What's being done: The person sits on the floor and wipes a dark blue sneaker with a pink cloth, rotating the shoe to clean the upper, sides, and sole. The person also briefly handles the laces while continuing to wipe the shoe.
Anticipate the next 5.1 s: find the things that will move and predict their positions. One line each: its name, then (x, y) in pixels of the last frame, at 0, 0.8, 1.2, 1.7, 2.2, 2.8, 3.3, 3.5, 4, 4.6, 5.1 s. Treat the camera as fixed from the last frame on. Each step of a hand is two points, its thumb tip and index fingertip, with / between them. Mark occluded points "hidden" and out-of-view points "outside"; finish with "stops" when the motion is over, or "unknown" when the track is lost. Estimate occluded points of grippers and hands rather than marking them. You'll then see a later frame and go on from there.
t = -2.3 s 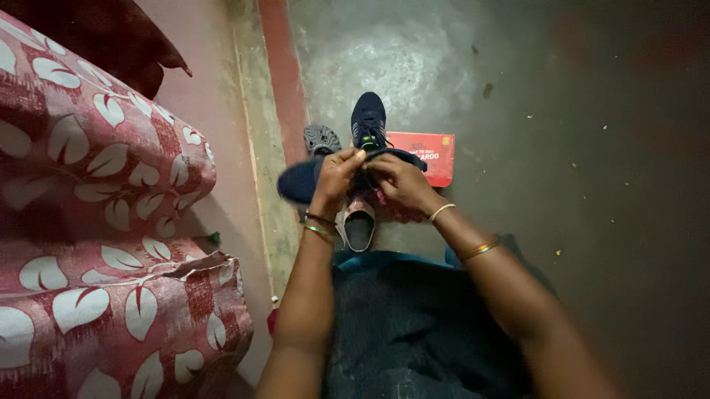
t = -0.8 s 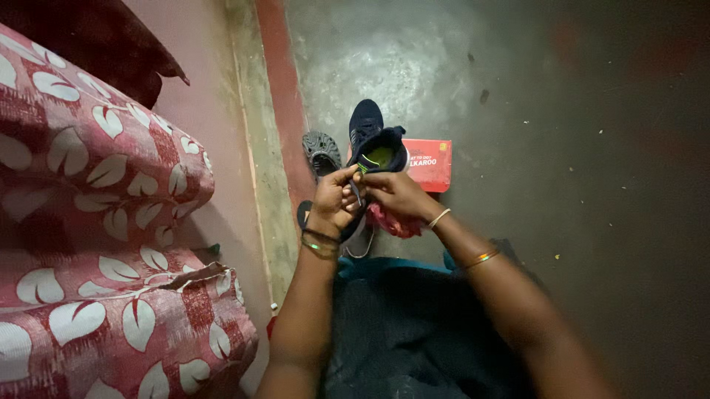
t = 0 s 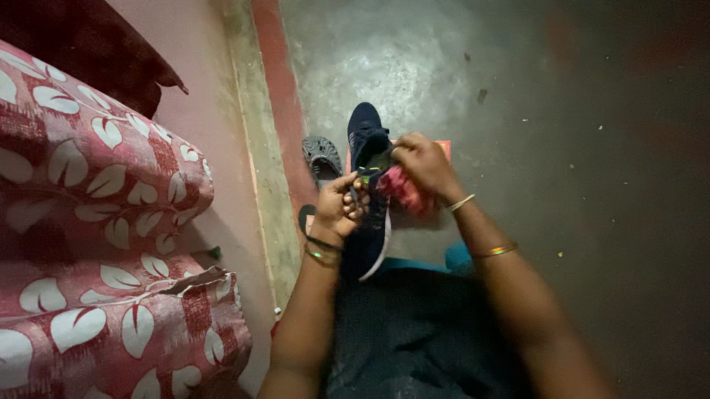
dark blue sneaker with white sole: (369, 219) (374, 204) (377, 176) (380, 186) (393, 184) (359, 171) (407, 211) (391, 202) (396, 192) (401, 200) (378, 182)
pink cloth: (404, 190) (474, 168) (475, 191) hidden hidden (425, 223) (455, 201) (465, 200) (452, 196) (463, 198) (439, 205)
left hand: (353, 172)/(355, 185) (366, 185)/(370, 181) (351, 180)/(347, 182) (352, 162)/(340, 170) (367, 191)/(370, 183) (371, 183)/(377, 175) (399, 217)/(401, 205) (397, 211)/(397, 200) (390, 212)/(401, 205) (388, 222)/(386, 216) (369, 188)/(375, 190)
right hand: (396, 151)/(391, 150) (504, 104)/(491, 122) (449, 144)/(453, 147) (423, 173)/(427, 173) (451, 155)/(456, 156) (402, 206)/(397, 197) (434, 158)/(436, 164) (447, 153)/(441, 158) (442, 142)/(438, 148) (431, 162)/(433, 156) (380, 197)/(384, 184)

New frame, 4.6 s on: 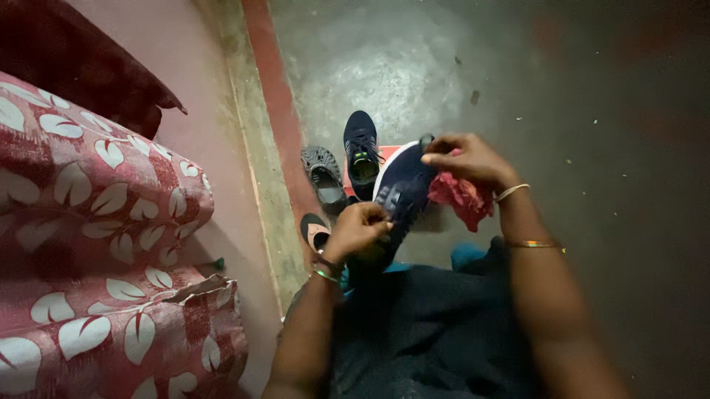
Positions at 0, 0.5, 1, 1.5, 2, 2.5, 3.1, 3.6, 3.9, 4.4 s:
dark blue sneaker with white sole: (399, 202) (376, 185) (358, 189) (349, 190) (363, 185) (367, 184) (384, 182) (417, 132) (404, 142) (403, 154)
pink cloth: (460, 196) (437, 205) (413, 213) (417, 215) (444, 199) (434, 203) (435, 204) (460, 172) (444, 178) (452, 189)
left hand: (388, 224)/(386, 219) (368, 192)/(374, 194) (365, 190)/(369, 191) (361, 188)/(364, 188) (349, 184)/(353, 183) (339, 176)/(344, 175) (350, 192)/(356, 191) (342, 180)/(333, 176) (384, 196)/(363, 188) (351, 190)/(368, 172)
right hand: (425, 162)/(429, 156) (377, 200)/(381, 187) (382, 184)/(389, 181) (390, 181)/(388, 179) (414, 161)/(416, 160) (412, 164)/(414, 163) (408, 156)/(416, 150) (459, 115)/(469, 101) (445, 122)/(448, 113) (442, 126)/(447, 118)

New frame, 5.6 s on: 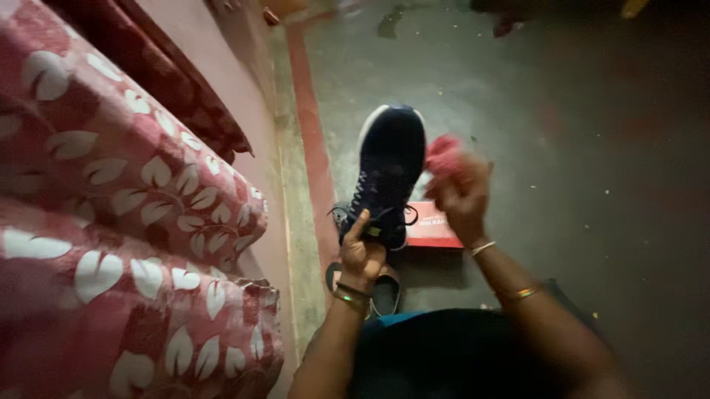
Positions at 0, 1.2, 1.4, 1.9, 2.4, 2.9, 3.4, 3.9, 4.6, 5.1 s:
dark blue sneaker with white sole: (388, 175) (372, 205) (367, 207) (365, 197) (366, 210) (355, 207) (395, 210) (336, 195) (361, 213) (367, 203)
pink cloth: (446, 162) (411, 165) (388, 194) (445, 170) (390, 191) (379, 200) (444, 138) (376, 215) (387, 200) (450, 156)
left hand: (366, 212)/(377, 198) (397, 225)/(399, 222) (394, 226)/(393, 220) (365, 250)/(363, 224) (329, 219)/(354, 209) (312, 226)/(335, 208) (340, 223)/(368, 205) (302, 231)/(319, 211) (323, 233)/(341, 216) (378, 220)/(375, 210)
right hand: (443, 174)/(447, 163) (410, 181)/(419, 163) (389, 205)/(388, 189) (444, 161)/(453, 145) (393, 196)/(393, 175) (383, 220)/(383, 196) (446, 149)/(456, 128) (376, 234)/(365, 211) (385, 226)/(377, 205) (451, 161)/(457, 141)

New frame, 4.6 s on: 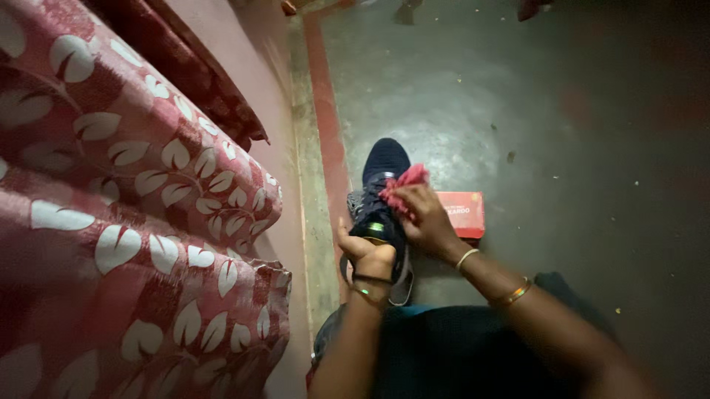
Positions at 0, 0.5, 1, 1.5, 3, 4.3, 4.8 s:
dark blue sneaker with white sole: (379, 202) (385, 190) (386, 193) (395, 199) (413, 179) (366, 194) (405, 194)
pink cloth: (405, 188) (472, 144) (433, 172) (479, 147) (466, 183) (406, 206) (425, 188)
left hand: (341, 220)/(359, 204) (396, 208)/(392, 198) (405, 209)/(402, 200) (417, 218)/(412, 208) (371, 197)/(390, 185) (357, 197)/(370, 192) (407, 201)/(410, 200)
right hand: (402, 214)/(395, 193) (473, 149)/(479, 129) (418, 192)/(419, 169) (466, 146)/(474, 132) (450, 157)/(454, 165) (397, 224)/(402, 202) (420, 192)/(429, 165)

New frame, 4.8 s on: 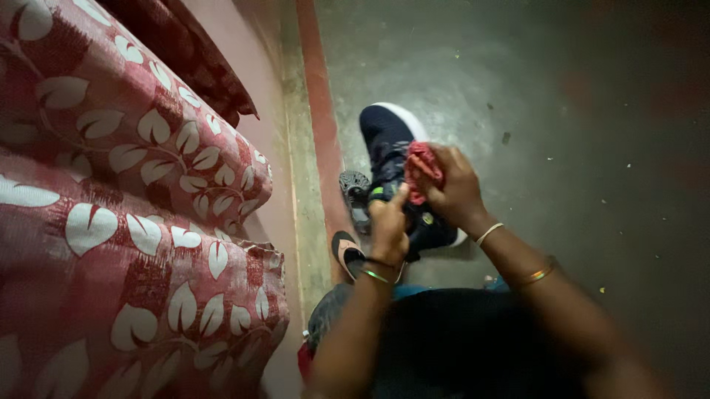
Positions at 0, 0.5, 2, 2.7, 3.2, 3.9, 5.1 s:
dark blue sneaker with white sole: (402, 177) (355, 177) (355, 182) (400, 184) (394, 176) (370, 190) (361, 189)
pink cloth: (423, 171) (400, 196) (418, 192) (440, 173) (428, 165) (402, 189) (399, 187)
left hand: (403, 184)/(407, 184) (337, 177)/(352, 169) (327, 180)/(341, 170) (401, 179)/(406, 170) (394, 178)/(391, 173) (321, 192)/(332, 174) (302, 192)/(318, 171)
right hand: (418, 175)/(428, 147) (395, 216)/(393, 186) (421, 213)/(415, 182) (429, 167)/(438, 152) (415, 176)/(429, 147) (400, 212)/(395, 184) (406, 207)/(396, 181)

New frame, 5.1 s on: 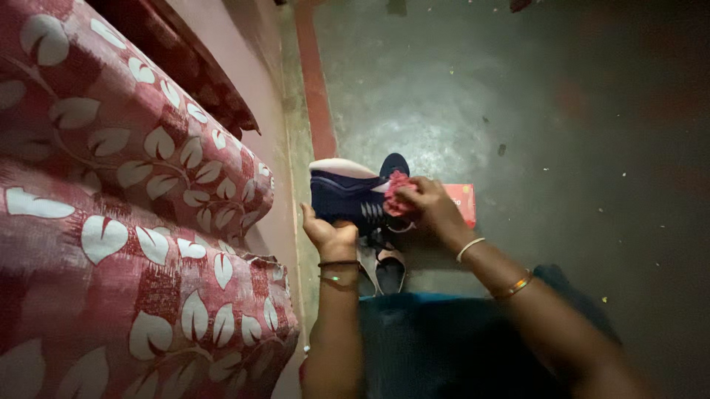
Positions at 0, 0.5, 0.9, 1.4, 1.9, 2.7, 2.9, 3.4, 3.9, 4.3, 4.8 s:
dark blue sneaker with white sole: (361, 197) (394, 198) (363, 192) (362, 194) (403, 208) (389, 192) (383, 179) (384, 138) (402, 154) (385, 180) (377, 200)
pink cloth: (398, 195) (368, 203) (398, 186) (394, 193) (404, 174) (417, 181) (469, 157) (433, 172) (439, 191) (444, 205) (449, 222)
left hand: (303, 201)/(318, 180) (331, 197)/(358, 176) (299, 209)/(314, 186) (309, 206)/(322, 184) (393, 195)/(405, 187) (381, 182)/(393, 176) (424, 203)/(411, 199) (416, 214)/(411, 215) (435, 221)/(427, 205) (344, 185)/(341, 173) (341, 189)/(350, 170)
right hand: (405, 215)/(395, 189) (376, 218)/(372, 200) (402, 198)/(399, 180) (402, 208)/(399, 180) (395, 197)/(399, 170) (421, 182)/(425, 164) (468, 151)/(465, 133) (414, 190)/(432, 151) (429, 186)/(435, 183) (441, 195)/(423, 182) (433, 211)/(425, 192)

